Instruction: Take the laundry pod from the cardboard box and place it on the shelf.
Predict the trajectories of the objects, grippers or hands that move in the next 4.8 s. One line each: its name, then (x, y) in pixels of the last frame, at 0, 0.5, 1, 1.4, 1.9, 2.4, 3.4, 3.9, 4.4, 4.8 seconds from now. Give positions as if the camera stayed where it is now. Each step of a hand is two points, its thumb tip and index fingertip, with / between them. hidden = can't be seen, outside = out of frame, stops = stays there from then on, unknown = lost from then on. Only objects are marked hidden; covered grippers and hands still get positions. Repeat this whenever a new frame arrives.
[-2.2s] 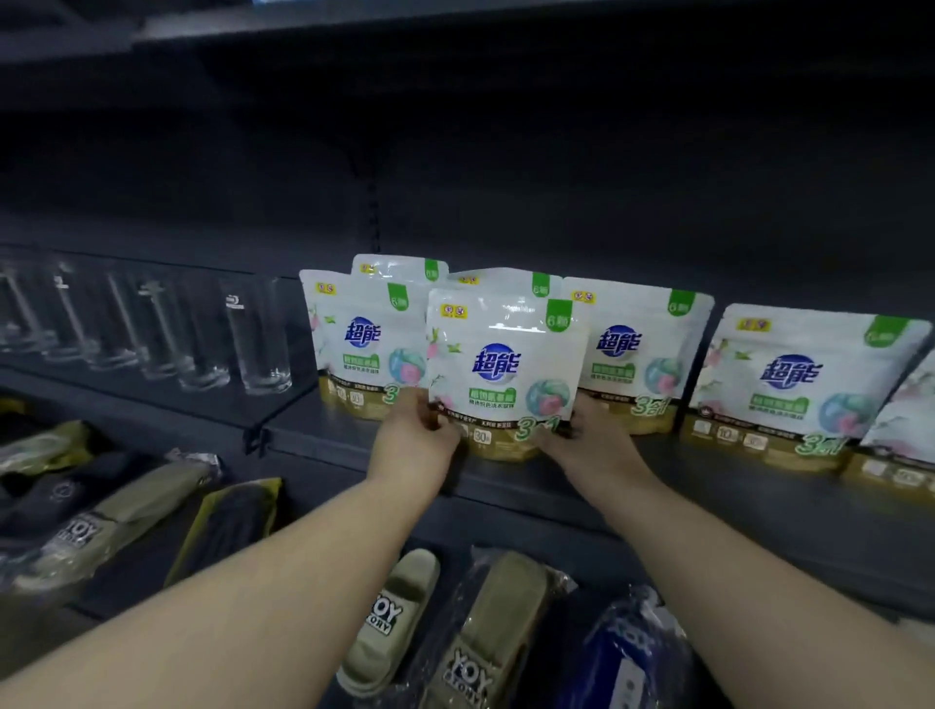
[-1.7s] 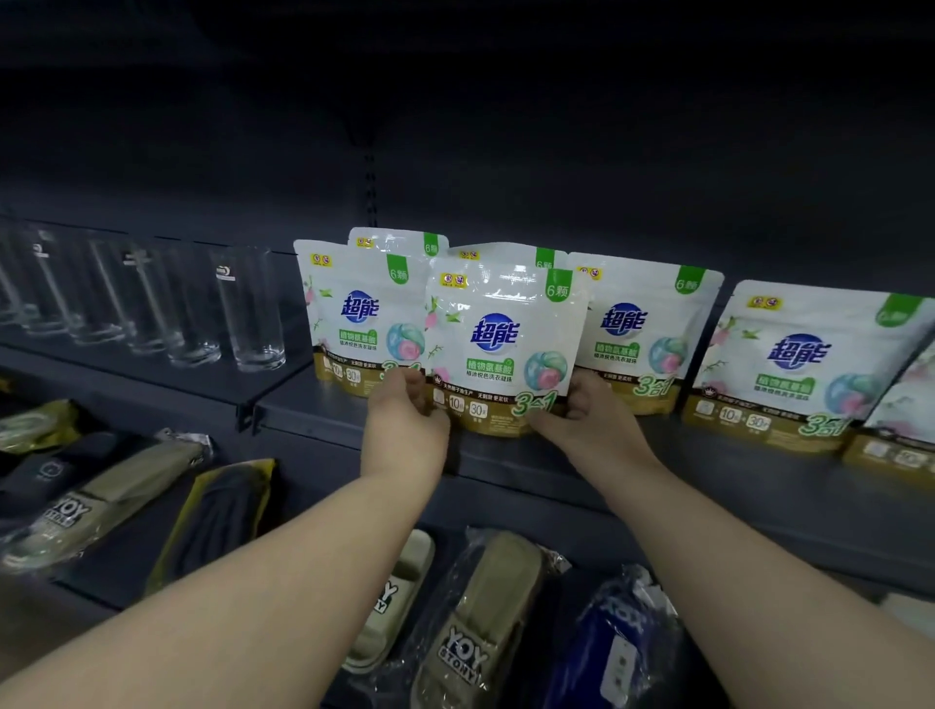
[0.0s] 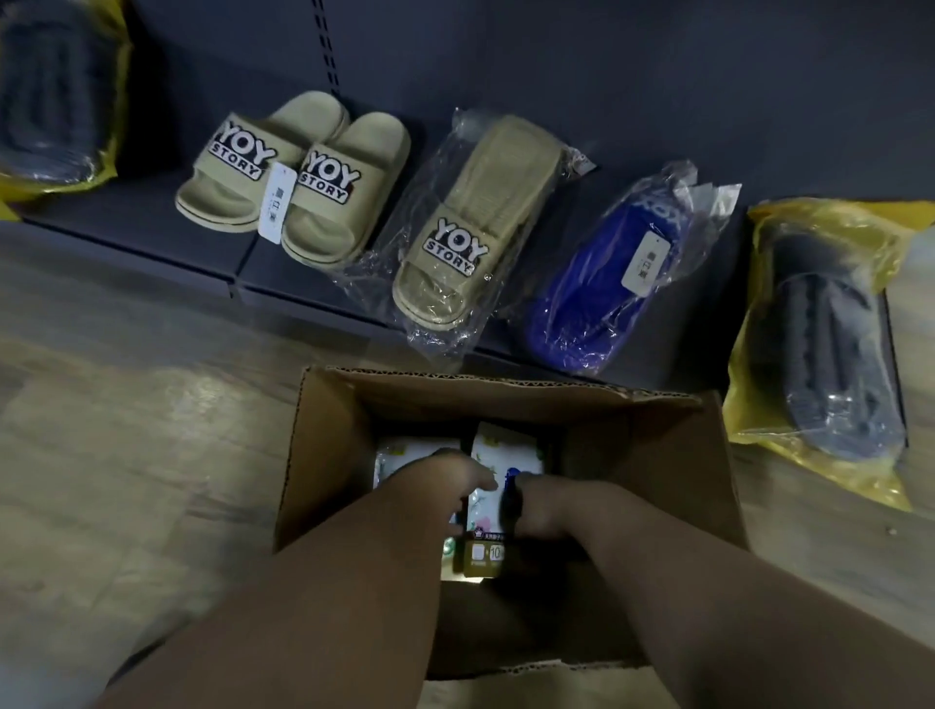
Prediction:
white laundry pod pouch: (497, 497) (495, 505) (529, 371) hidden hidden hidden hidden hidden hidden hidden
white laundry pod pouch: (412, 463) hidden hidden hidden hidden hidden (461, 493) (453, 507) (493, 501) (517, 430)
left hand: (496, 488)/(481, 482) (452, 488)/(445, 462) (468, 322)/(492, 291) unknown
right hand: (518, 526)/(518, 488) (514, 484)/(529, 459) (615, 366)/(584, 329) unknown

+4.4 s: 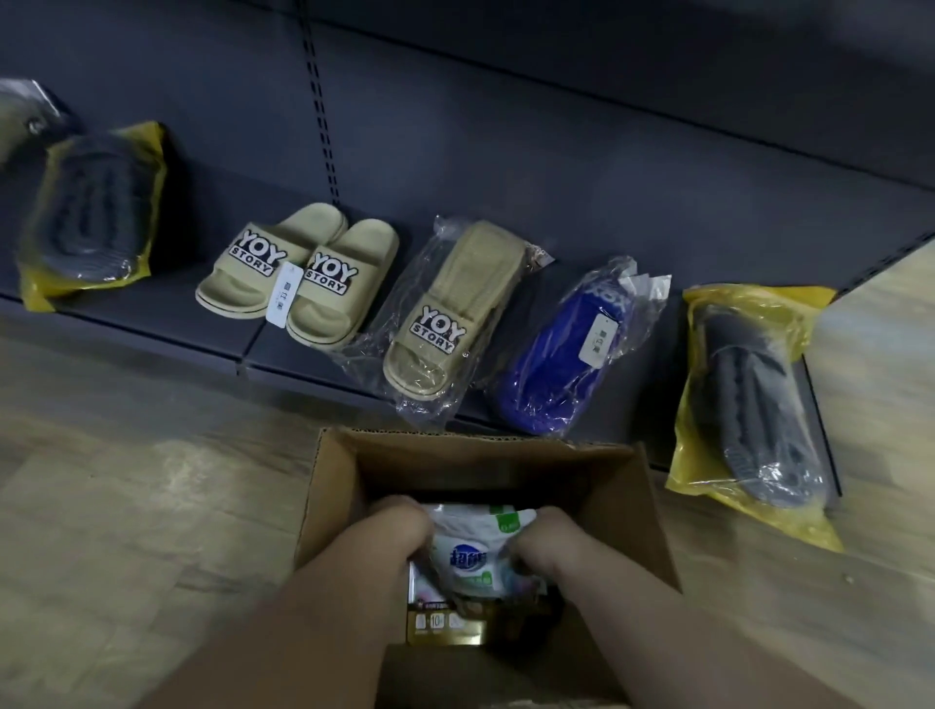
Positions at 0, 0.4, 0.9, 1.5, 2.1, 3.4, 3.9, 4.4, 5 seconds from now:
white laundry pod pouch: (475, 558) (504, 486) hidden outside outside hidden hidden hidden outside
white laundry pod pouch: (443, 611) (443, 611) hidden hidden hidden hidden (472, 564) (470, 521) hidden
left hand: (423, 514)/(415, 508) (443, 478)/(456, 464) unknown
right hand: (508, 557)/(500, 544) (538, 491)/(525, 485) unknown

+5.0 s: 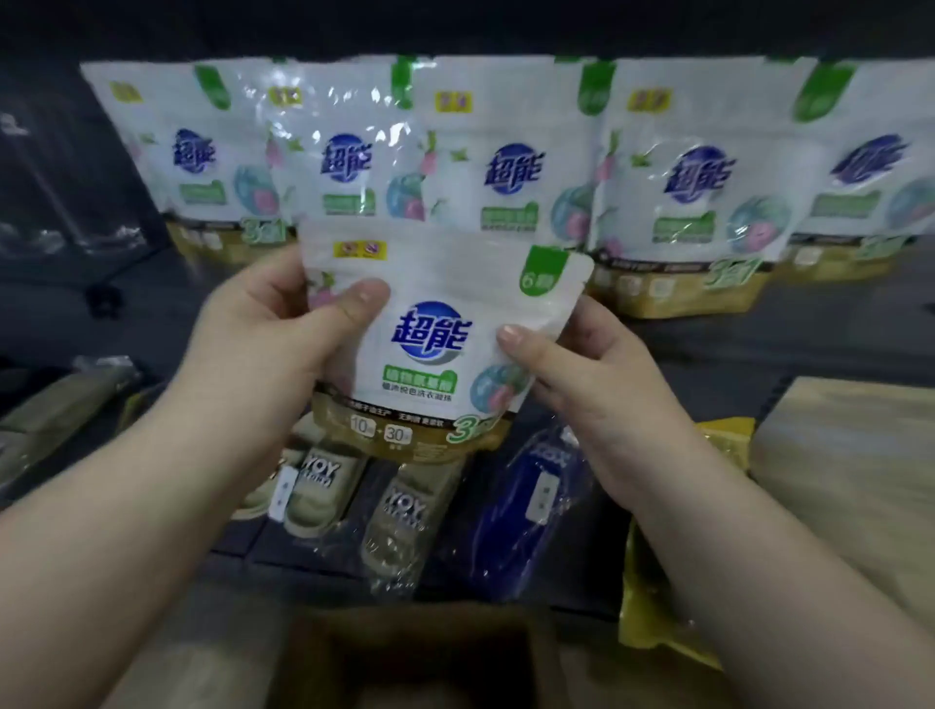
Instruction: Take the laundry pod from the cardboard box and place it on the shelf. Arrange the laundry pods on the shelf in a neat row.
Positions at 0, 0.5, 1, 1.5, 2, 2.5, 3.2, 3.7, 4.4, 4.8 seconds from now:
white laundry pod pouch: (431, 344) (886, 215) (854, 235) (843, 229) (825, 237) (859, 248) (870, 244) (861, 237) (886, 253) (886, 253)
white laundry pod pouch: (865, 172) (865, 172) (865, 172) (865, 172) (865, 172) (865, 172) (857, 104) (901, 61) hidden hidden
left hand: (376, 292)/(384, 271) (874, 205)/(866, 202) (801, 309)/(792, 236) (788, 308)/(783, 235) (775, 320)/(795, 279) (859, 350)/(876, 305) (843, 364)/(865, 321) (854, 361)/(881, 310) (752, 329)/(774, 299) (668, 323)/(693, 298)
right hand: (496, 352)/(504, 308) outside outside (922, 279)/outside outside outside (895, 98)/(883, 95) outside/(900, 125) (820, 23)/outside (746, 115)/(729, 118)

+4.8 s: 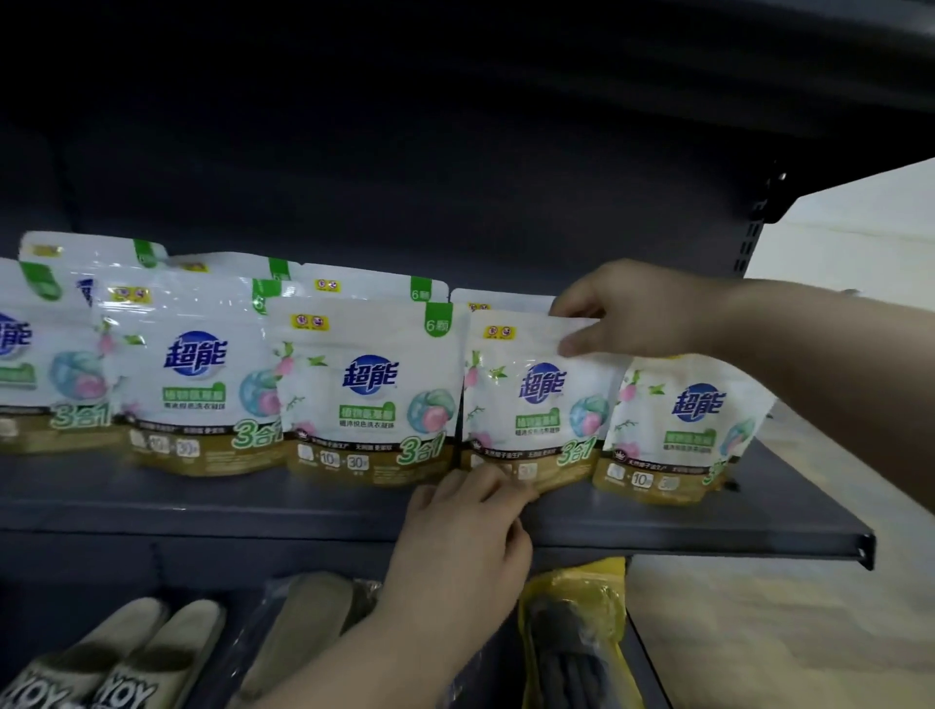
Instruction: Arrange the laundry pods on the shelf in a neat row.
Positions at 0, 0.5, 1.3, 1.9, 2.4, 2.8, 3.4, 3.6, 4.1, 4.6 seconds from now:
white laundry pod pouch: (541, 398) (358, 440) stops
white laundry pod pouch: (35, 358) (35, 358) (35, 358) (35, 358) (19, 342) (6, 341) outside outside outside outside
left hand: (515, 522)/(538, 490) (402, 494)/(417, 479) (289, 461)/(291, 467) (191, 453)/(209, 451) (41, 385)/(50, 417) (26, 391)/(35, 415) (48, 393)/(35, 433) (54, 398)/(36, 434) (59, 404)/(43, 438) (185, 440)/(176, 451)
right hand: (557, 344)/(547, 341) (359, 314)/(360, 280) (244, 260)/(267, 253) (163, 312)/(152, 290) (32, 221)/(70, 234) outside outside/(5, 260) outside/(17, 256) outside/(30, 250) (203, 245)/(210, 231)

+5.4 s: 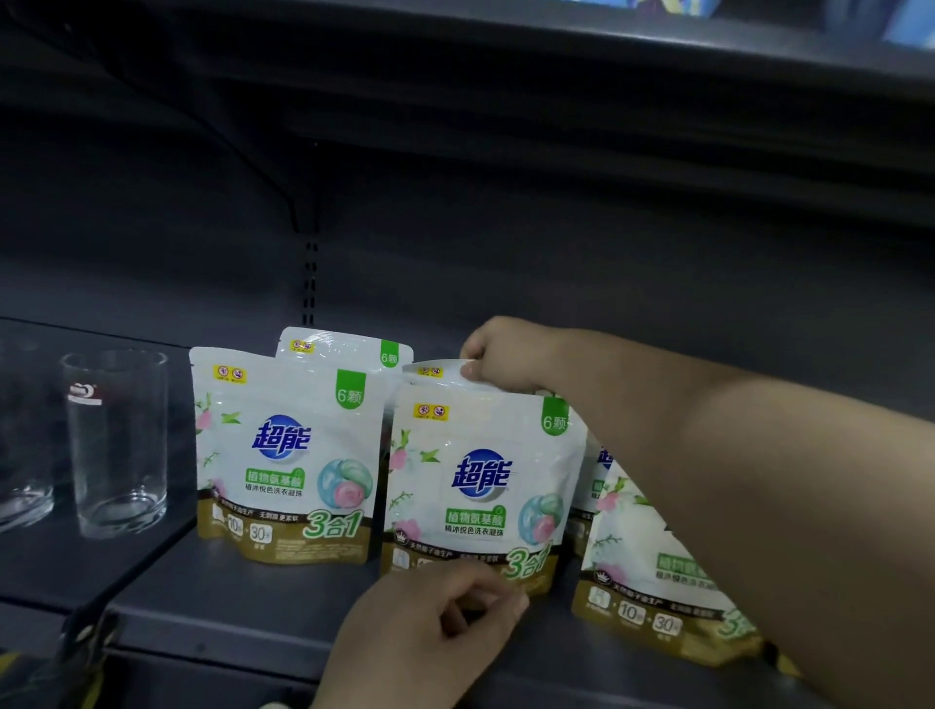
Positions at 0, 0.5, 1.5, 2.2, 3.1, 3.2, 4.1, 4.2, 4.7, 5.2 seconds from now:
left hand: (530, 600)/(522, 580) (517, 596)/(504, 586) (683, 599)/(664, 623) (805, 626)/(800, 652) outside outside outside outside outside outside
right hand: (463, 365)/(462, 377) (465, 372)/(472, 377) (687, 396)/(670, 394) (769, 439)/(751, 417) outside outside outside outside outside outside

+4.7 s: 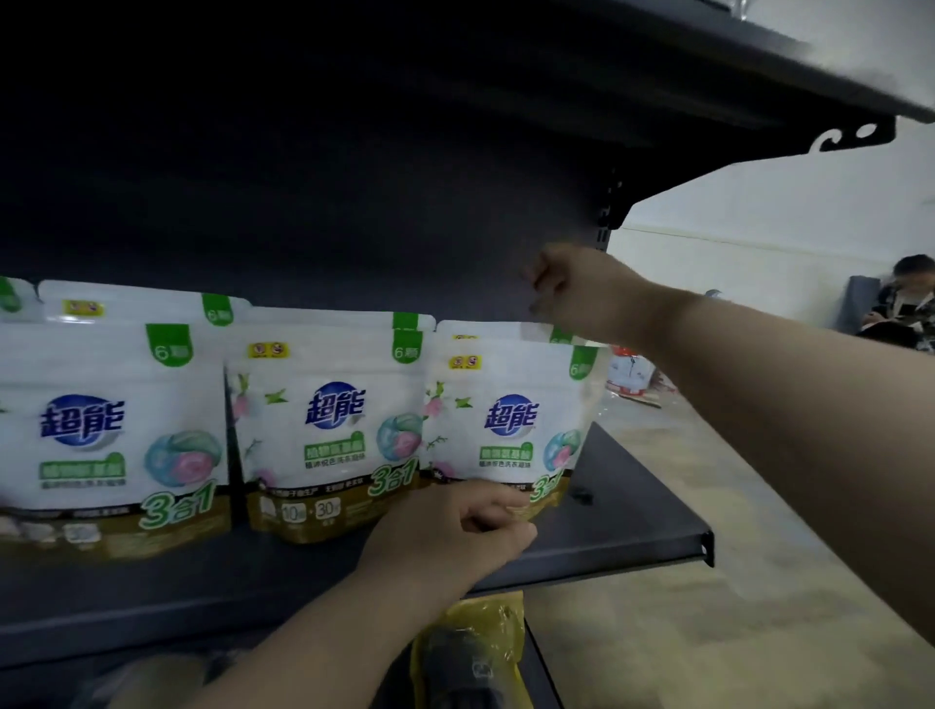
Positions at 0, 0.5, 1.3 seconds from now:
white laundry pod pouch: (494, 332) (457, 333) (456, 338)
left hand: (535, 525)/(533, 501) (528, 505)/(525, 484) (517, 493)/(521, 475)
right hand: (539, 305)/(524, 288) (492, 327)/(479, 339) (496, 338)/(480, 348)

